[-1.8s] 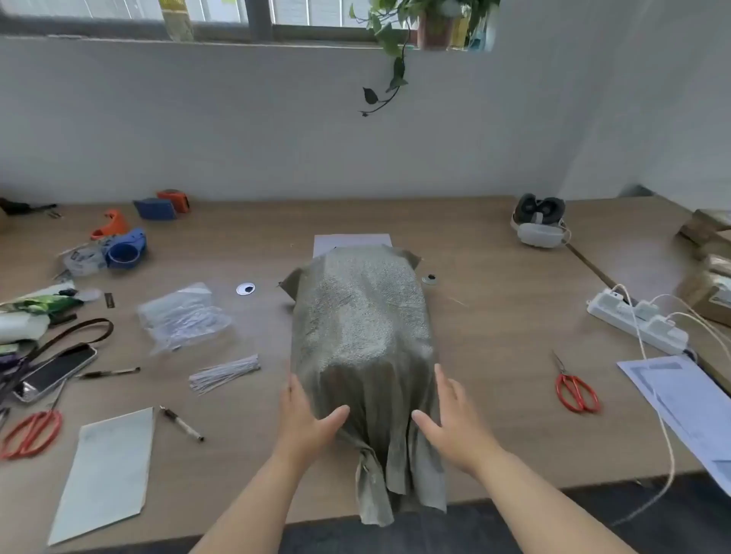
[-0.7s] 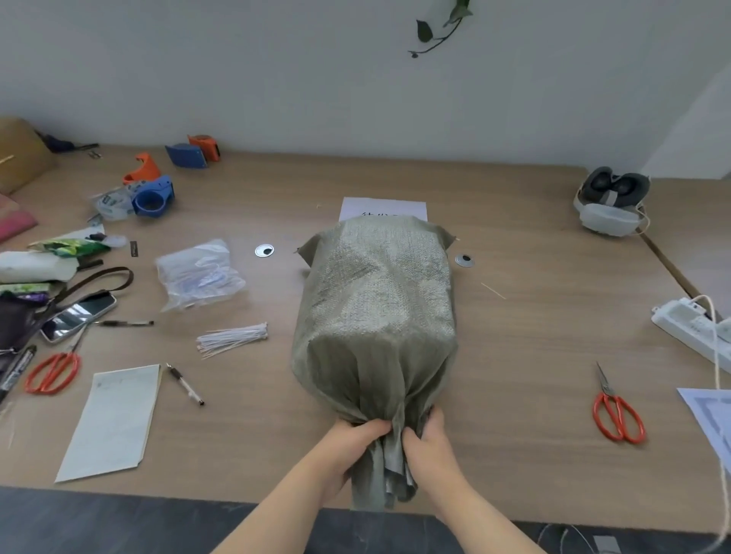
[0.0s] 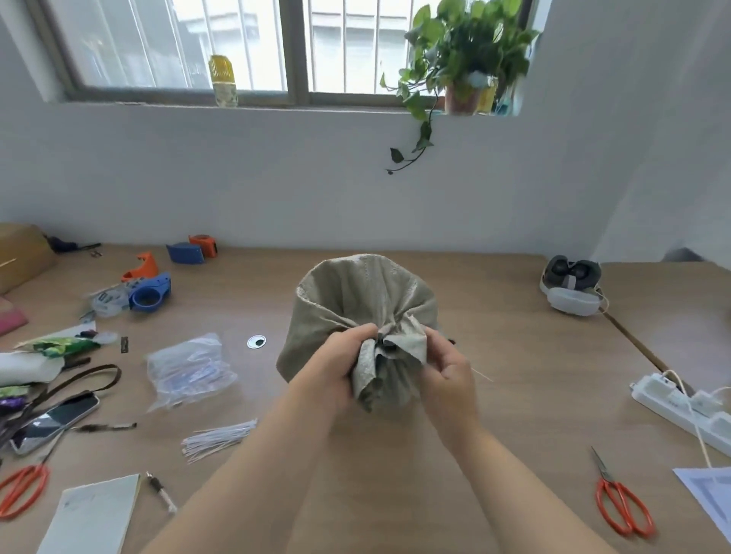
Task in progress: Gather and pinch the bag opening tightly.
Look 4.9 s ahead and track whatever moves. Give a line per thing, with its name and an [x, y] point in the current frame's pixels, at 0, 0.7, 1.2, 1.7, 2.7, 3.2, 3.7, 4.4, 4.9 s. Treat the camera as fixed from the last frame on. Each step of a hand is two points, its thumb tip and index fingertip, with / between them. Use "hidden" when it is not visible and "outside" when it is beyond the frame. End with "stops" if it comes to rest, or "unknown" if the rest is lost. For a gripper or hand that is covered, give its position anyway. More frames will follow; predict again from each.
gray-green woven sack: [361, 320] [371, 371] [354, 361] [379, 368] [376, 377] [353, 381] [359, 366] [334, 328] [325, 325]
left hand: [383, 334]/[401, 343] [375, 260]/[373, 282] [322, 284]/[322, 223] [422, 320]/[403, 281] [397, 299]/[389, 279] [381, 315]/[369, 259] [326, 280]/[325, 271] [232, 426]/[242, 418] [242, 424]/[242, 422]
right hand: [412, 358]/[404, 324] [359, 303]/[367, 255] [357, 271]/[352, 255] [362, 245]/[355, 238] [338, 288]/[346, 266] [363, 242]/[359, 268] [351, 249]/[370, 264] [357, 229]/[375, 247] [352, 233]/[377, 256]

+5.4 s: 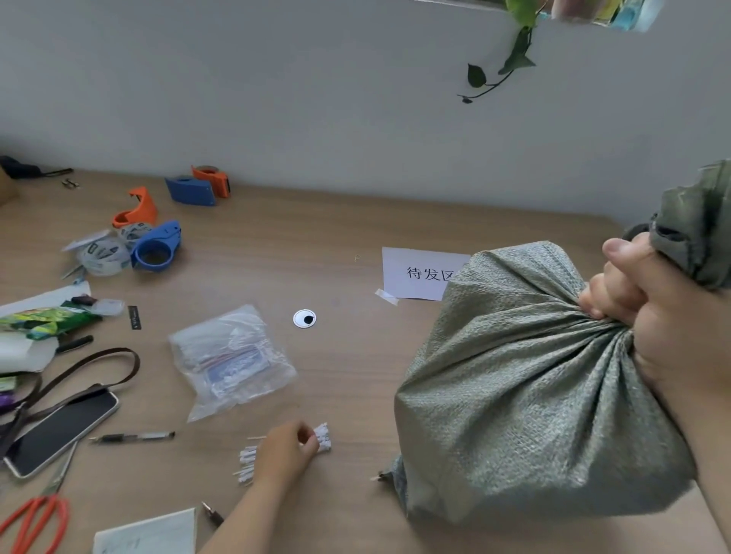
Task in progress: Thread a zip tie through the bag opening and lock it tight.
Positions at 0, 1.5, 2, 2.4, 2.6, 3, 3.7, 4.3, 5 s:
gray-green woven sack: [543, 394] [595, 401] [589, 407] [605, 410] [612, 410] [603, 406] [624, 417] [623, 415] [606, 416]
white zip tie: hidden [543, 320] [531, 330] [522, 285] [565, 255] [599, 308] [614, 305] [681, 291] [673, 293]
left hand: [314, 442]/[312, 447] [615, 254]/[606, 243] [599, 285]/[600, 289] [543, 234]/[554, 223] [579, 230]/[581, 219] [623, 254]/[671, 253] [685, 245]/[679, 234] [628, 238]/[632, 250] [616, 246]/[617, 243]
right hand: [613, 239]/[655, 285] [622, 235]/[603, 246] [628, 233]/[623, 270] [635, 229]/[602, 253] [624, 239]/[608, 278] [605, 245]/[594, 255] [611, 277]/[606, 277] [660, 318]/[629, 297] [636, 318]/[637, 297]

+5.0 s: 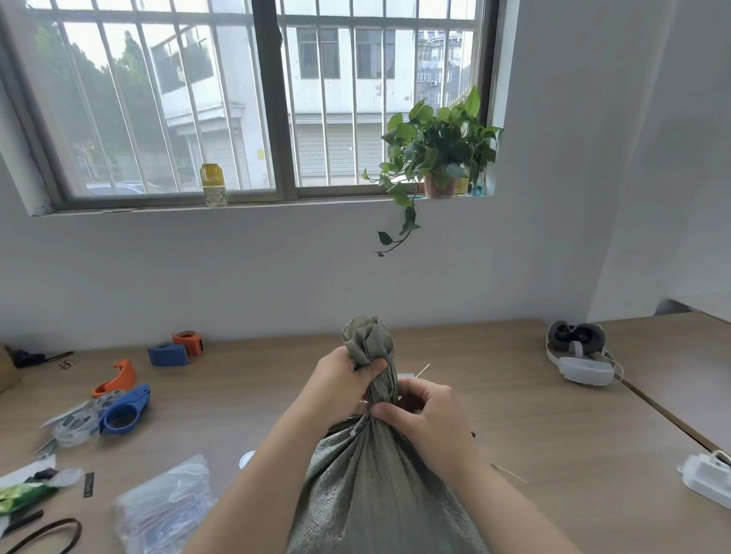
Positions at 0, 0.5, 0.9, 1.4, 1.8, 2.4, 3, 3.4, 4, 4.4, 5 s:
gray-green woven sack: [377, 485] [374, 493] [371, 493] [379, 492] [382, 492] [391, 491] [388, 494] [389, 494] [382, 492] [385, 499] [388, 505]
white zip tie: [409, 386] [373, 405] [374, 412] [399, 399] [395, 400] [407, 400] [399, 396] [391, 392] [367, 401] [365, 405] [361, 408]
left hand: [381, 360]/[382, 358] [381, 361]/[383, 367] [379, 361]/[381, 367] [409, 406]/[399, 395] [405, 415]/[398, 403] [402, 406]/[385, 400] [395, 406]/[397, 395] [387, 394]/[390, 389] [377, 392]/[373, 392] [377, 397]/[372, 397] [376, 392]/[367, 393]
right hand: [374, 407]/[374, 393] [364, 425]/[374, 405] [370, 411]/[373, 418] [402, 395]/[398, 401] [404, 404]/[403, 410] [405, 420]/[401, 403] [397, 405]/[393, 406] [392, 415]/[383, 405] [399, 387]/[399, 383] [390, 411]/[381, 406] [389, 415]/[378, 401]

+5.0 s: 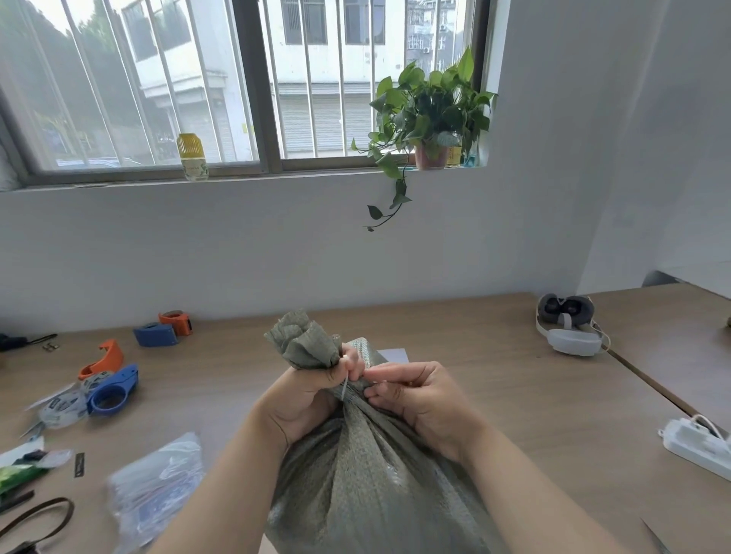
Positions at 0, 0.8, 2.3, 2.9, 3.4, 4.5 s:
white zip tie: [347, 384] [356, 389] [365, 393] stops
left hand: [361, 367]/[353, 368] [369, 387]/[370, 380] [368, 402]/[363, 385] [364, 400]/[366, 386] [370, 403]/[371, 389] [382, 376]/[378, 375]
right hand: [376, 390]/[365, 376] [373, 387]/[372, 376] [373, 399]/[368, 391] [371, 402]/[366, 393] [374, 401]/[383, 383] [388, 394]/[384, 396]

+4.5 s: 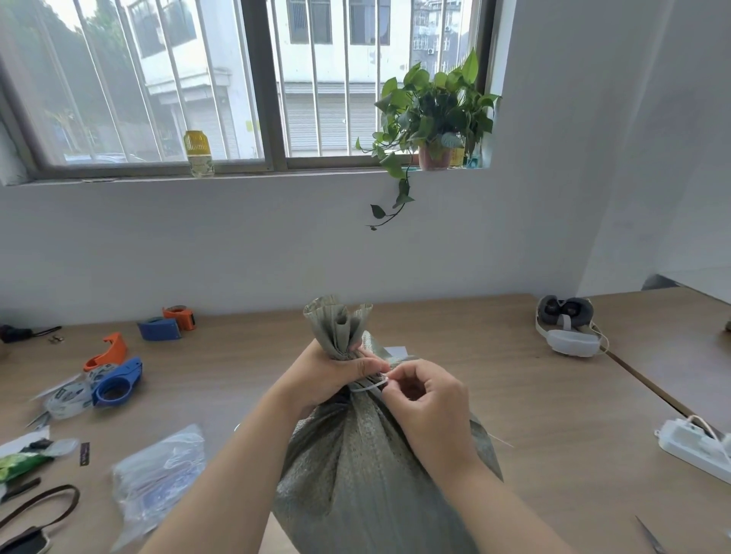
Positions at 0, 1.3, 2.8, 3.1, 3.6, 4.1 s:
gray-green woven sack: [371, 468] [370, 469] [382, 468] [383, 469] [387, 468] [395, 469]
white zip tie: [372, 385] [393, 380] [384, 385] [383, 387] [388, 385] [397, 382]
left hand: [384, 367]/[381, 367] [378, 381]/[384, 378] [377, 395]/[380, 378] [377, 400]/[378, 382] [380, 388]/[379, 378] [388, 381]/[389, 375]
right hand: [391, 385]/[387, 387] [407, 381]/[405, 385] [389, 382]/[397, 393] [388, 384]/[410, 400] [397, 382]/[426, 396] [409, 378]/[438, 392]

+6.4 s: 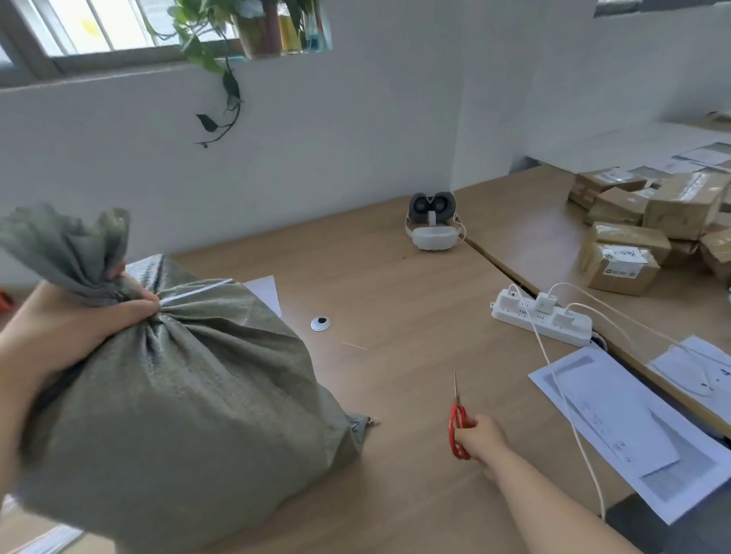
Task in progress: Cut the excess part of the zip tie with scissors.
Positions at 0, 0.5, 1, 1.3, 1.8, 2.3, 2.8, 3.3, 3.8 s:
gray-green woven sack: hidden [159, 436] [139, 439] [144, 431] [148, 421] [149, 423] [148, 427] [144, 437] [152, 425]
white zip tie: hidden [164, 299] [143, 293] [148, 285] [151, 280] [159, 284] [158, 289] [143, 289] [142, 280]
red-handled scissors: [458, 420] [335, 360] [188, 374] [170, 356] [160, 354] [169, 345] [183, 344] [211, 350] [327, 369]
right hand: [459, 440]/[453, 437] [306, 352]/[326, 366] [134, 366]/[195, 382] [113, 338]/[175, 368] [96, 328]/[167, 370] [117, 337]/[167, 358] [137, 329]/[170, 356] [174, 340]/[206, 362] [322, 389]/[329, 378]

